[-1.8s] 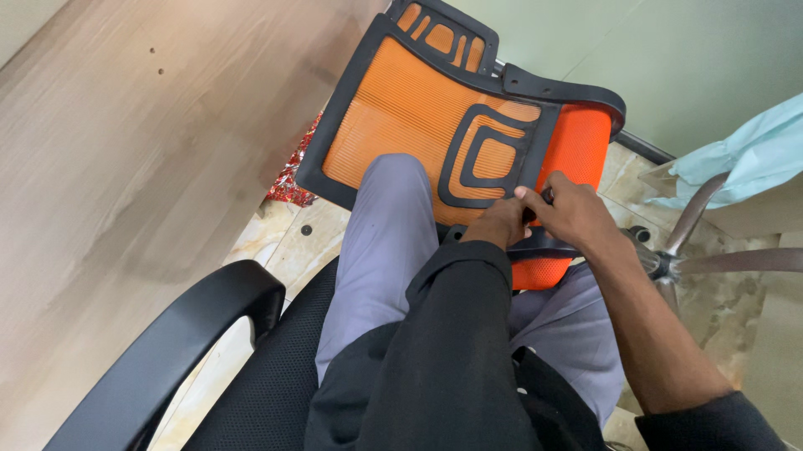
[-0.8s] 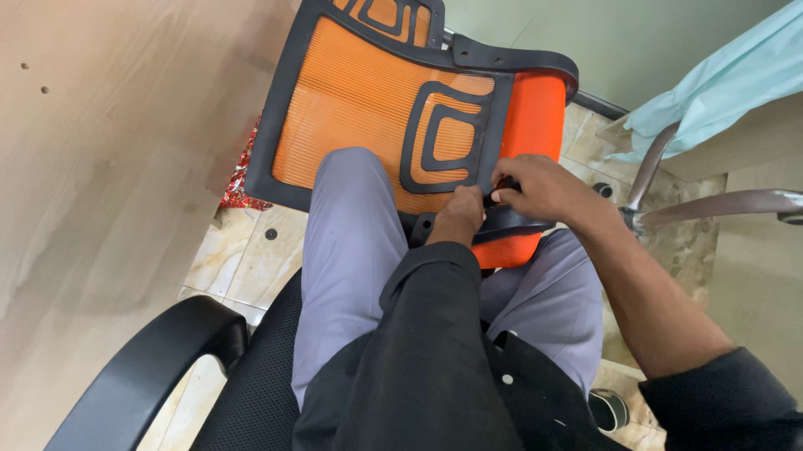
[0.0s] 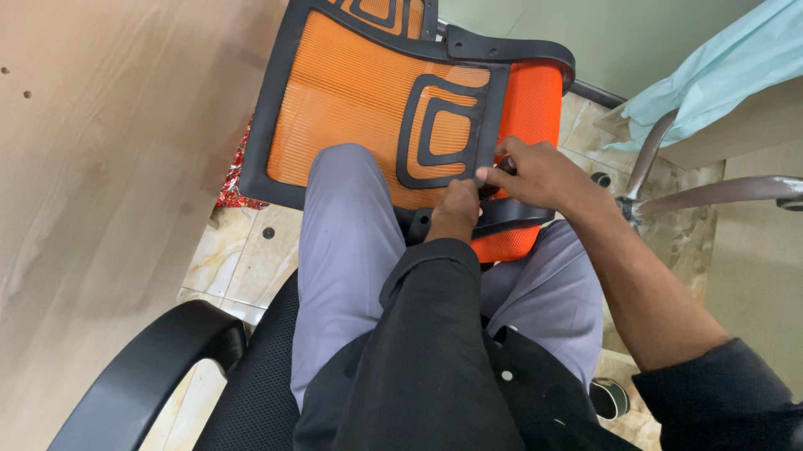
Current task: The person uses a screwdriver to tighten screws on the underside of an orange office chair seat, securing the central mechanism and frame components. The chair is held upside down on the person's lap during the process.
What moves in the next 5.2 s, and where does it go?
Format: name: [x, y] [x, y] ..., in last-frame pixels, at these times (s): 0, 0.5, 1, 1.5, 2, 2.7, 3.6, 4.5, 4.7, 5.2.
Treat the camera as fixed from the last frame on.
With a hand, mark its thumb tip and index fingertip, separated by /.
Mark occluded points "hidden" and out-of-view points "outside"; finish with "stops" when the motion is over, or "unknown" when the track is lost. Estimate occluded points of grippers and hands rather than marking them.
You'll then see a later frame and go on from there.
dark-handled screwdriver: [498, 177] [505, 184] [497, 195] [499, 190] [500, 186] [500, 183] [505, 181] [503, 180] [509, 177] [510, 185]
left hand: [476, 205]/[472, 194] [472, 202]/[474, 197] [470, 219]/[468, 203] [480, 214]/[472, 200] [494, 212]/[486, 195] [497, 207]/[496, 190] [503, 206]/[495, 185] [503, 200]/[500, 181] [503, 200]/[499, 182] [509, 206]/[499, 188]
right hand: [485, 175]/[501, 164] [492, 184]/[506, 178] [488, 200]/[499, 194] [504, 204]/[496, 185] [491, 186]/[505, 180] [487, 186]/[499, 176] [491, 172]/[519, 172] [491, 188]/[500, 175] [498, 186]/[504, 169] [500, 189]/[502, 173]

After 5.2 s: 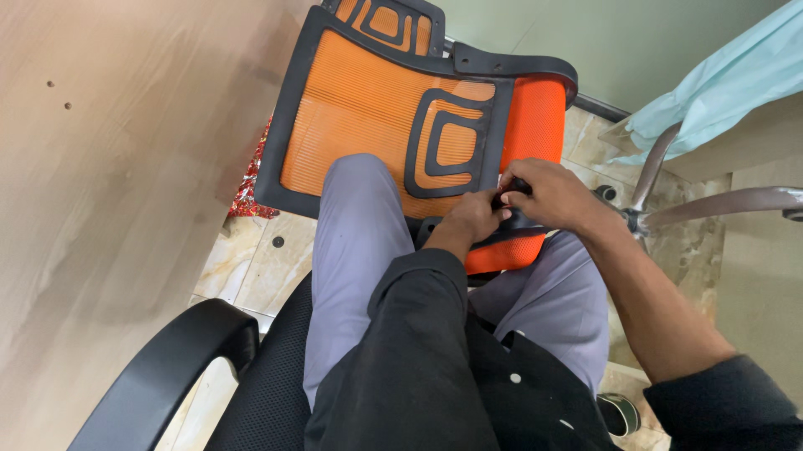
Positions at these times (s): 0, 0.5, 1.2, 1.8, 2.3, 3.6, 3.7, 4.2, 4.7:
dark-handled screwdriver: [511, 192] [514, 195] [509, 195] [512, 205] [510, 203] [503, 204] [505, 202] [519, 208] [514, 211]
left hand: [511, 213]/[501, 196] [512, 214]/[508, 198] [502, 218]/[498, 195] [500, 227]/[497, 204] [502, 225]/[495, 200] [499, 223]/[499, 201] [500, 224]/[502, 202] [505, 218]/[510, 209] [511, 225]/[503, 211]
right hand: [500, 196]/[503, 181] [506, 199]/[515, 193] [501, 200]/[503, 178] [503, 207]/[522, 202] [504, 211]/[501, 188] [503, 210]/[507, 196] [505, 208]/[510, 193] [518, 215]/[513, 203] [510, 216]/[508, 203]

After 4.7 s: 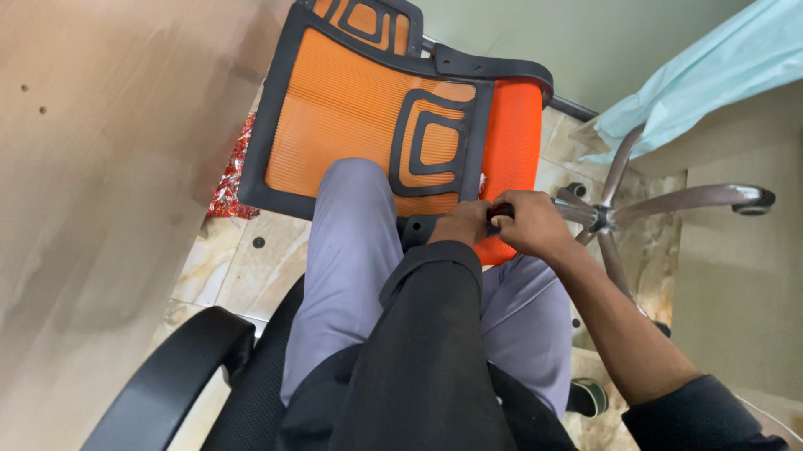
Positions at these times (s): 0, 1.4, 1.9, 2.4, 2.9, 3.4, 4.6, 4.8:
dark-handled screwdriver: [499, 213] [514, 194] [504, 199] [503, 197] [515, 188] [508, 195] [505, 193] [502, 204]
left hand: [496, 225]/[487, 212] [497, 217]/[498, 198] [488, 219]/[483, 199] [504, 213]/[497, 198] [504, 215]/[491, 194] [498, 221]/[487, 197] [491, 215]/[489, 192] [491, 218]/[495, 194]
right hand: [496, 218]/[494, 205] [509, 183]/[515, 176] [500, 192]/[514, 192] [500, 192]/[518, 193] [510, 192]/[522, 190] [504, 199]/[516, 194] [500, 190]/[513, 185] [507, 212]/[502, 196]

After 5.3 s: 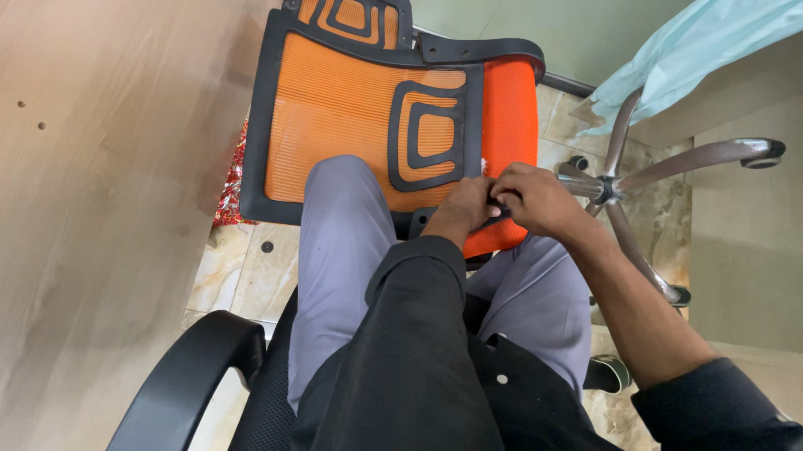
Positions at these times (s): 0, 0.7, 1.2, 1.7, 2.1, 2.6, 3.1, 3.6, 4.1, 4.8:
dark-handled screwdriver: [501, 198] [508, 194] [501, 192] [506, 185] [509, 187] [507, 182] [508, 183] [513, 181] [504, 197] [511, 189]
right hand: [505, 196]/[496, 192] [498, 207]/[500, 188] [504, 200]/[495, 185] [510, 194]/[508, 174] [503, 195]/[521, 179] [503, 185]/[516, 173] [500, 182]/[516, 173] [501, 181]/[521, 156] [504, 201]/[495, 189] [501, 193]/[511, 172]

